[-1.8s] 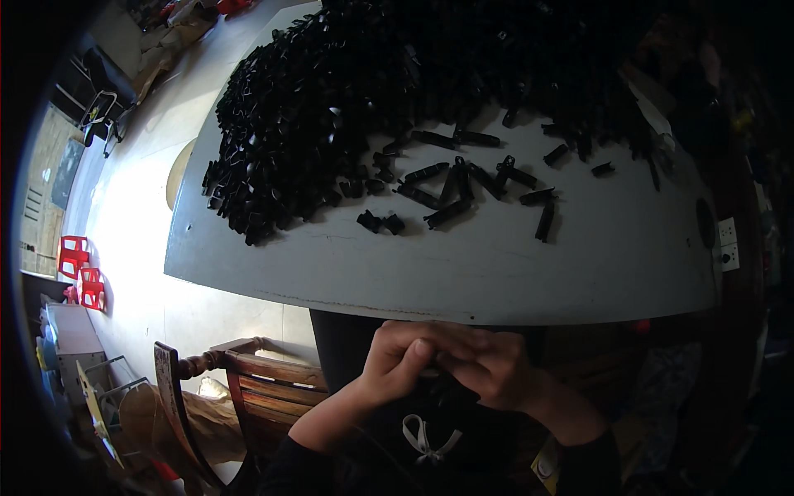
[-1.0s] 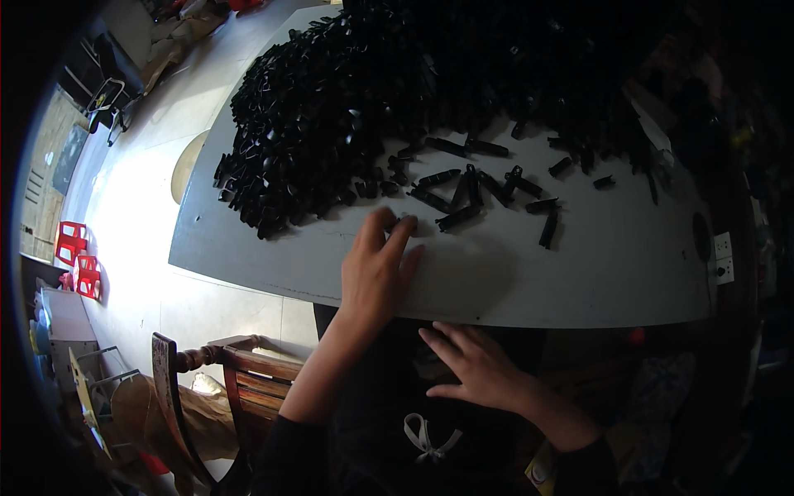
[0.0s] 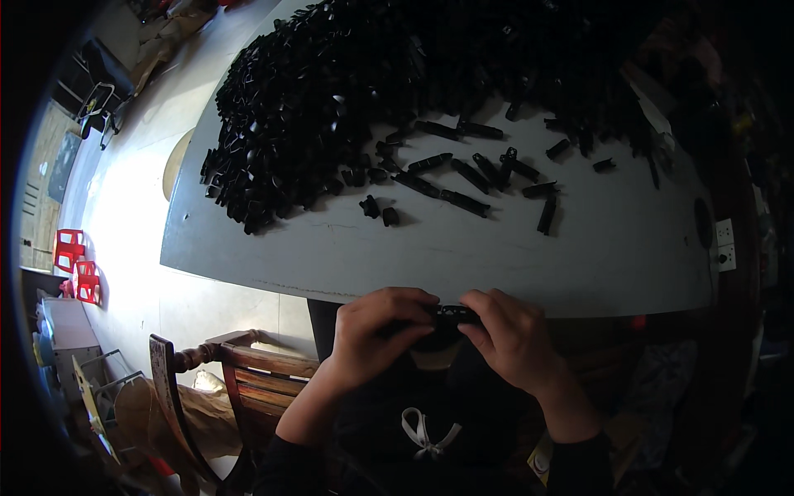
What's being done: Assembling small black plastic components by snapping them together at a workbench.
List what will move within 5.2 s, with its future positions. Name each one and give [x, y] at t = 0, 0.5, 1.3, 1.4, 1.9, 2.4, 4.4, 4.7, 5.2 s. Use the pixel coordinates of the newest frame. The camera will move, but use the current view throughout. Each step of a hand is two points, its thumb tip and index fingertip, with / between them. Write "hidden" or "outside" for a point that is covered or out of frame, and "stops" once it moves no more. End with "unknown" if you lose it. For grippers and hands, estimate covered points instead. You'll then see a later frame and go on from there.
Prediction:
long black plastic clip: [465, 202] [465, 202] [465, 202] [465, 202] [457, 268] [460, 328] hidden hidden hidden
long black plastic clip: [417, 185] [417, 185] [417, 185] [417, 185] [417, 185] [417, 185] [464, 262] [472, 261] [483, 276]
left hand: [427, 329]/[424, 318] [416, 333]/[437, 331] [419, 322]/[432, 307] [385, 265]/[395, 248] [399, 272]/[402, 263] [429, 335]/[427, 328] [398, 223]/[396, 215] [421, 255]/[423, 247] [453, 297]/[450, 286]
right hand: [456, 326]/[464, 302] [448, 353]/[442, 332] [421, 341]/[419, 328] [463, 260]/[461, 247] [479, 280]/[478, 255] [473, 338]/[477, 316] [484, 283]/[473, 258] [486, 285]/[479, 260] [496, 296]/[492, 269]

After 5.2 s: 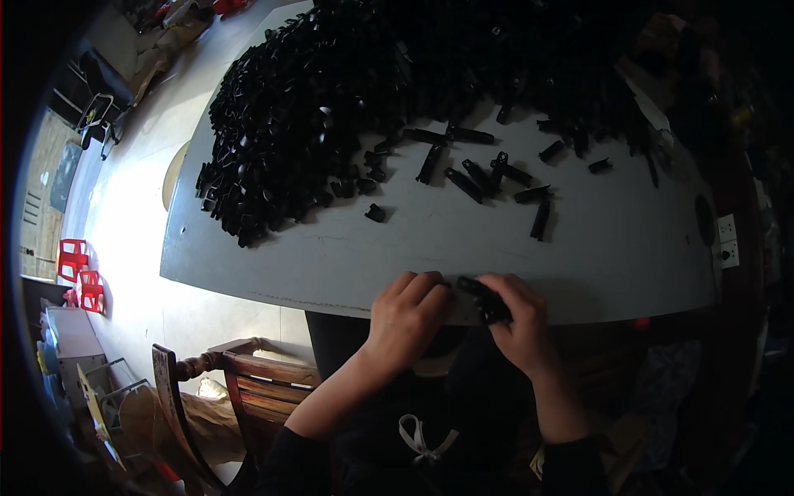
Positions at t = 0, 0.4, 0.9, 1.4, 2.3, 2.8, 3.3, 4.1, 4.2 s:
long black plastic clip: [474, 286] [472, 332] hidden hidden hidden hidden hidden hidden hidden
long black plastic clip: [540, 219] [540, 219] [540, 219] [540, 219] [461, 310] [461, 322] hidden hidden hidden
long black plastic clip: [532, 195] [532, 195] [532, 195] [532, 195] [532, 195] [532, 195] [532, 195] [493, 295] [484, 304]
small black plastic cap: [376, 213] [376, 213] [376, 213] [376, 213] [440, 310] [444, 321] hidden hidden hidden
left hand: [448, 306]/[444, 296] [447, 346]/[444, 338] [437, 352]/[458, 362] [389, 245]/[386, 237] [429, 324]/[431, 317] [431, 333]/[435, 327] [457, 353]/[464, 350] [414, 291]/[409, 283] [423, 307]/[420, 298]
right hand: [492, 304]/[486, 278] [488, 348]/[486, 323] [458, 381]/[450, 369] [530, 263]/[532, 250] [499, 326]/[482, 300] [479, 337]/[479, 312] [440, 381]/[431, 364] [494, 303]/[500, 278] [482, 320]/[486, 296]

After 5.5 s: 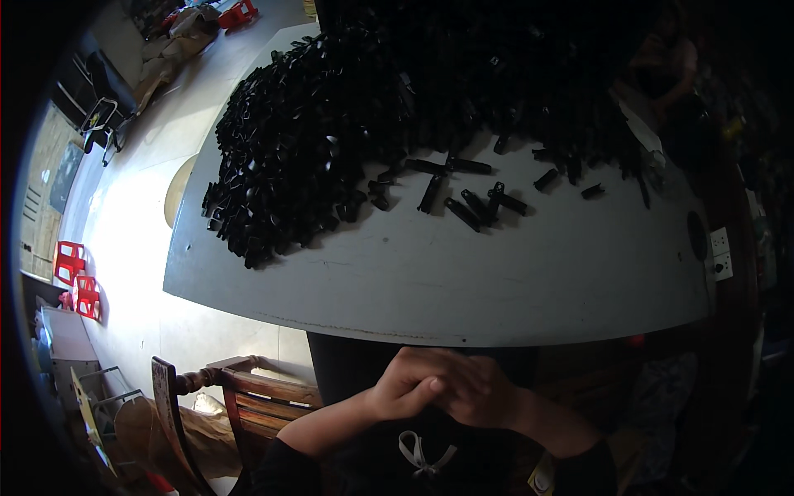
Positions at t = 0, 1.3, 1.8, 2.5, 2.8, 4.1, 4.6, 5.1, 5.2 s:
long black plastic clip: [495, 197] [460, 337] hidden hidden hidden hidden hidden hidden hidden
long black plastic clip: [512, 203] [512, 203] [512, 203] [528, 221] [517, 256] [460, 325] hidden hidden hidden
long black plastic clip: [476, 206] [476, 206] [476, 206] [476, 206] [476, 206] [476, 206] [476, 206] [476, 206] [482, 223]
left hand: [443, 383]/[468, 393] [426, 346]/[424, 341] [418, 373]/[444, 357] [342, 211]/[351, 197] [352, 213]/[359, 203] [424, 331]/[427, 323] [438, 360]/[467, 370] [354, 233]/[348, 217] [351, 210]/[346, 197]
right hand: [425, 396]/[422, 377] [461, 346]/[466, 328] [450, 384]/[443, 365] [545, 238]/[541, 215] [519, 272]/[529, 262] [477, 332]/[477, 314] [443, 382]/[443, 371] [480, 259]/[487, 236] [489, 240]/[499, 219]

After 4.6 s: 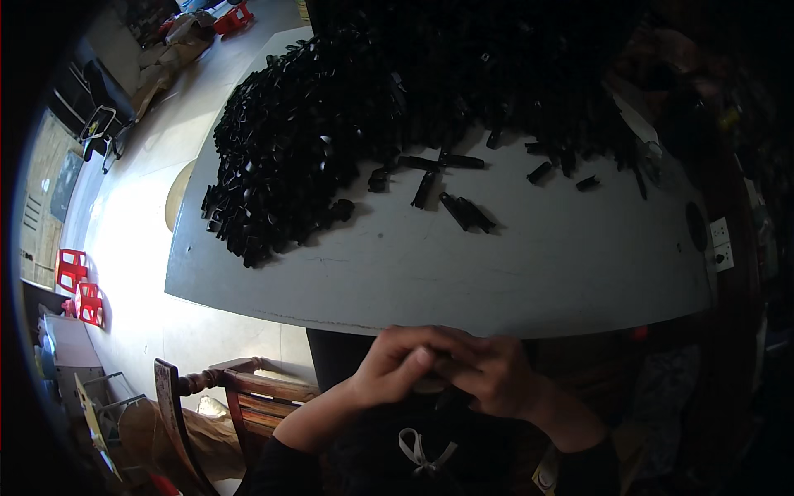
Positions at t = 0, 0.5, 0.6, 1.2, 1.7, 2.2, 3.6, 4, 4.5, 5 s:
long black plastic clip: [475, 215] [475, 215] [475, 216] [463, 306] [452, 328] hidden hidden hidden hidden hidden
long black plastic clip: [454, 211] [454, 211] [454, 211] [454, 211] [454, 211] [454, 211] [421, 334] hidden hidden hidden
left hand: [431, 351]/[462, 363] [348, 230]/[342, 214] [345, 208]/[340, 194] [416, 309]/[415, 293] [427, 340]/[426, 332] [433, 329]/[442, 310] [399, 318]/[419, 294] [409, 357]/[446, 352] [343, 235]/[338, 228] [371, 242]/[368, 239]
right hand: [439, 375]/[438, 364] [475, 253]/[481, 229] [484, 234]/[493, 212] [471, 323]/[473, 298] [468, 349]/[469, 320] [438, 343]/[429, 334] [437, 360]/[444, 327] [426, 379]/[423, 368] [428, 269]/[425, 243] [402, 165]/[408, 131]

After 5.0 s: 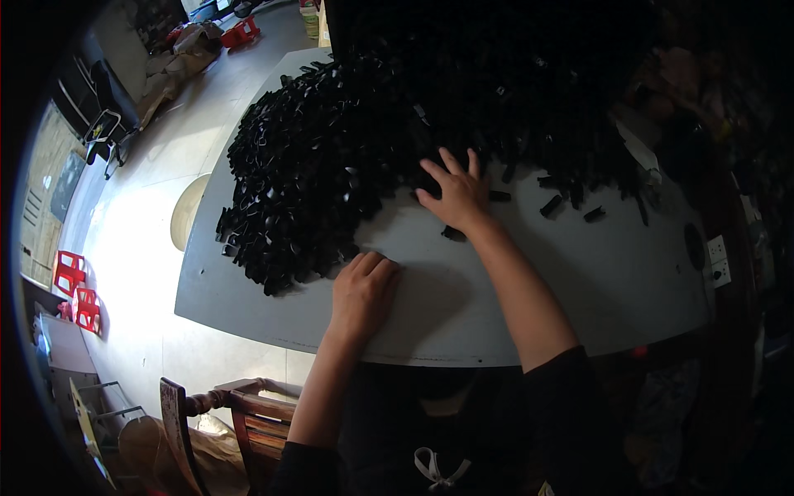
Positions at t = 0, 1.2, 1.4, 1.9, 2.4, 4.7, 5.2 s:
long black plastic clip: hidden [499, 298] [499, 298] [499, 298] [499, 298] [506, 311] [533, 321]
left hand: [393, 272]/[390, 269] [440, 376]/[441, 367] [446, 386]/[445, 376] [452, 388]/[451, 383] [457, 415]/[485, 410] [419, 312]/[424, 292] [337, 279]/[319, 246]
right hand: [420, 195]/[427, 161] [484, 376]/[490, 354] [474, 388]/[485, 366] [478, 393]/[485, 373] [444, 436]/[441, 418] [512, 314]/[514, 290] [527, 327]/[540, 314]

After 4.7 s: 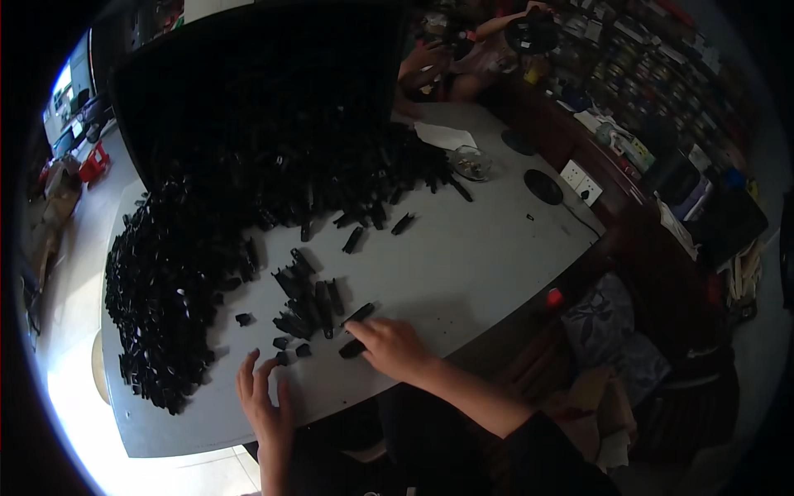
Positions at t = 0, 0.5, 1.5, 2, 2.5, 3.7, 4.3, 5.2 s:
long black plastic clip: [354, 348] [373, 347] [360, 365] [324, 401] hidden hidden hidden hidden
left hand: [278, 383]/[271, 366] [212, 382]/[184, 361] [276, 366]/[270, 360] [317, 418]/[311, 414] [314, 441]/[365, 441] [325, 417]/[322, 411] [321, 440]/[367, 442] [303, 390]/[301, 378]
right hand: [364, 348]/[351, 328] [378, 353]/[381, 337] [378, 373]/[364, 353] [358, 408]/[340, 389] [373, 457]/[348, 451] [376, 404]/[352, 383] [376, 449]/[358, 449] [353, 336]/[338, 326]

